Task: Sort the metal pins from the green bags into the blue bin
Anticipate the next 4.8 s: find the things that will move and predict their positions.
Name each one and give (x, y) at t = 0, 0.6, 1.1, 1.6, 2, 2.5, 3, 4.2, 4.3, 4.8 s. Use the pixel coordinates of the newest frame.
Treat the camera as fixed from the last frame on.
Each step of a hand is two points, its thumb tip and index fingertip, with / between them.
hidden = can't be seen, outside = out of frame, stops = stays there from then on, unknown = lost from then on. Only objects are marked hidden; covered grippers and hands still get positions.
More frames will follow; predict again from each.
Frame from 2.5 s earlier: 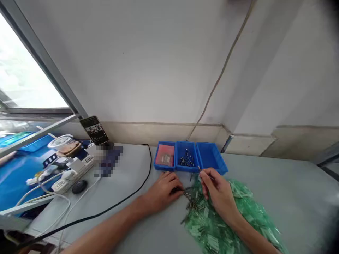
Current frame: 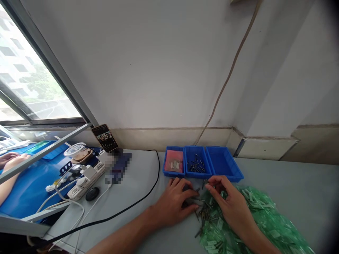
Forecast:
metal pin: (206, 183) (208, 181) (210, 180) (205, 182) (208, 179) (208, 178) (212, 177) hidden hidden hidden
left hand: (199, 208)/(199, 196) (201, 212)/(201, 202) (202, 217)/(201, 200) (196, 205)/(195, 199) (195, 204)/(196, 194) (195, 202)/(194, 198) (194, 202)/(194, 198) (191, 196)/(193, 195) stops
right hand: (208, 183)/(209, 183) (212, 182)/(208, 181) (213, 182)/(209, 184) (209, 184)/(209, 185) (212, 181)/(206, 183) (210, 182)/(208, 183) (216, 180)/(210, 184) (205, 189)/(201, 187) (205, 191)/(201, 189) (206, 191)/(205, 195)

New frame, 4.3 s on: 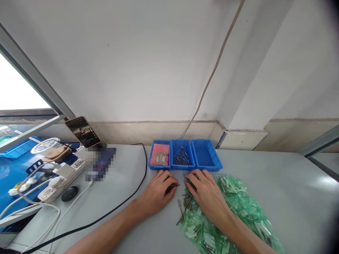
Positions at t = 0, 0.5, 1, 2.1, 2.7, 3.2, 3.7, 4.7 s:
metal pin: hidden (181, 183) (186, 173) (190, 171) (189, 173) (190, 173) (189, 174) (189, 171)
bunch of dark metal pins: (186, 201) (186, 201) (184, 202) (178, 190) (176, 193) (176, 188) (175, 186) (171, 187)
left hand: (174, 187)/(177, 186) (174, 186)/(177, 185) (183, 199)/(179, 187) (185, 194)/(183, 181) (184, 193)/(184, 184) (179, 188)/(178, 188) (179, 188)/(179, 182) (174, 182)/(178, 180)
right hand: (189, 181)/(185, 180) (189, 181)/(188, 185) (194, 177)/(187, 175) (197, 174)/(191, 174) (195, 176)/(191, 176) (197, 174)/(192, 176) (195, 174)/(192, 177) (196, 174)/(192, 174)

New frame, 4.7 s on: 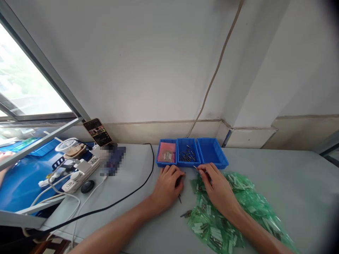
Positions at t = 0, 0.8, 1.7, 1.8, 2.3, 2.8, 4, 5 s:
metal pin: (195, 167) (198, 166) (198, 165) (198, 165) (196, 165) (204, 164) (208, 161) (205, 166)
bunch of dark metal pins: (179, 183) (176, 191) (180, 189) (180, 189) (179, 188) (178, 189) stops
left hand: (181, 179)/(185, 176) (188, 206)/(183, 177) (187, 193)/(191, 177) (187, 193)/(191, 178) (188, 193)/(189, 181) (189, 198)/(189, 182) (183, 190)/(185, 185) (186, 192)/(183, 179)
right hand: (202, 170)/(198, 171) (201, 169)/(199, 170) (202, 168)/(199, 170) (202, 169)/(199, 170) (200, 169)/(198, 170) (204, 165)/(200, 166) (209, 162)/(206, 164) (203, 167)/(208, 170)

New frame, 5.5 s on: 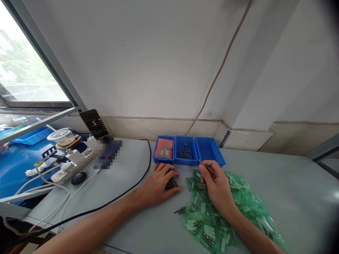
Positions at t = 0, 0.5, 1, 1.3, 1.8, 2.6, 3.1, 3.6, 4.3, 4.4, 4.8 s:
metal pin: (201, 162) (199, 162) (197, 163) (198, 163) (198, 165) (192, 168) (197, 162) (194, 165) (192, 165) (191, 167) (197, 160)
left hand: (182, 190)/(179, 177) (182, 194)/(181, 179) (179, 188)/(179, 178) (179, 187)/(179, 177) (178, 185)/(178, 179) (178, 185)/(175, 182) stops
right hand: (200, 165)/(201, 168) (201, 165)/(199, 168) (200, 165)/(196, 167) (201, 165)/(197, 167) (200, 166)/(200, 168) (195, 170)/(195, 172) (199, 165)/(195, 165) (197, 165)/(193, 169) (194, 168)/(195, 169) (194, 168)/(194, 170) (200, 162)/(195, 165)

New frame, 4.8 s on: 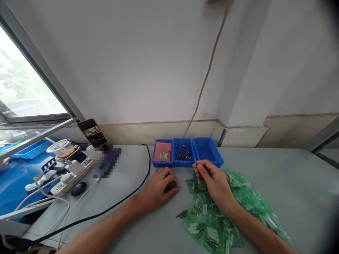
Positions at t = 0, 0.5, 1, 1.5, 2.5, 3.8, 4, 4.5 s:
metal pin: (194, 162) (190, 168) (192, 159) hidden hidden hidden hidden hidden
pile of green plastic bags: (231, 212) (231, 212) (231, 212) (224, 215) (228, 212) (226, 210) (221, 207) (229, 199)
small green bag of pins: hidden hidden hidden hidden (199, 203) (196, 214) (196, 223) (197, 208)
left hand: (178, 189)/(176, 187) (177, 188)/(176, 187) (178, 188)/(178, 188) (181, 196)/(178, 186) (177, 188)/(176, 182) (177, 187)/(176, 180) stops
right hand: (197, 163)/(193, 166) (193, 171)/(191, 172) (195, 160)/(194, 167) (189, 218)/(188, 194) (194, 187)/(191, 176) (185, 196)/(191, 192) (182, 206)/(189, 201) (186, 192)/(191, 197)

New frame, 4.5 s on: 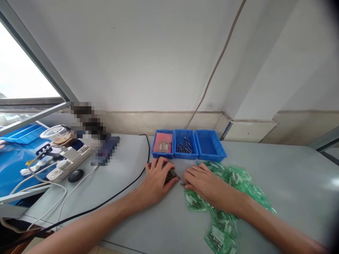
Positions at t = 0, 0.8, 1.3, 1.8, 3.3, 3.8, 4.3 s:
metal pin: (183, 184) (193, 156) (195, 157) (194, 157) (194, 156) hidden hidden
bunch of dark metal pins: (171, 176) (177, 172) (177, 175) (175, 179) (175, 176) (179, 175) (176, 174)
left hand: (176, 177)/(174, 170) (180, 175)/(181, 170) (182, 177)/(180, 173) (184, 181)/(178, 175) (178, 176)/(178, 176) (184, 181)/(184, 177) (182, 178)/(180, 172)
right hand: (186, 183)/(190, 188) (196, 158)/(192, 162) (197, 159)/(194, 163) (197, 159)/(194, 165) (198, 157)/(199, 167) (196, 156)/(193, 152) (188, 174)/(183, 174)

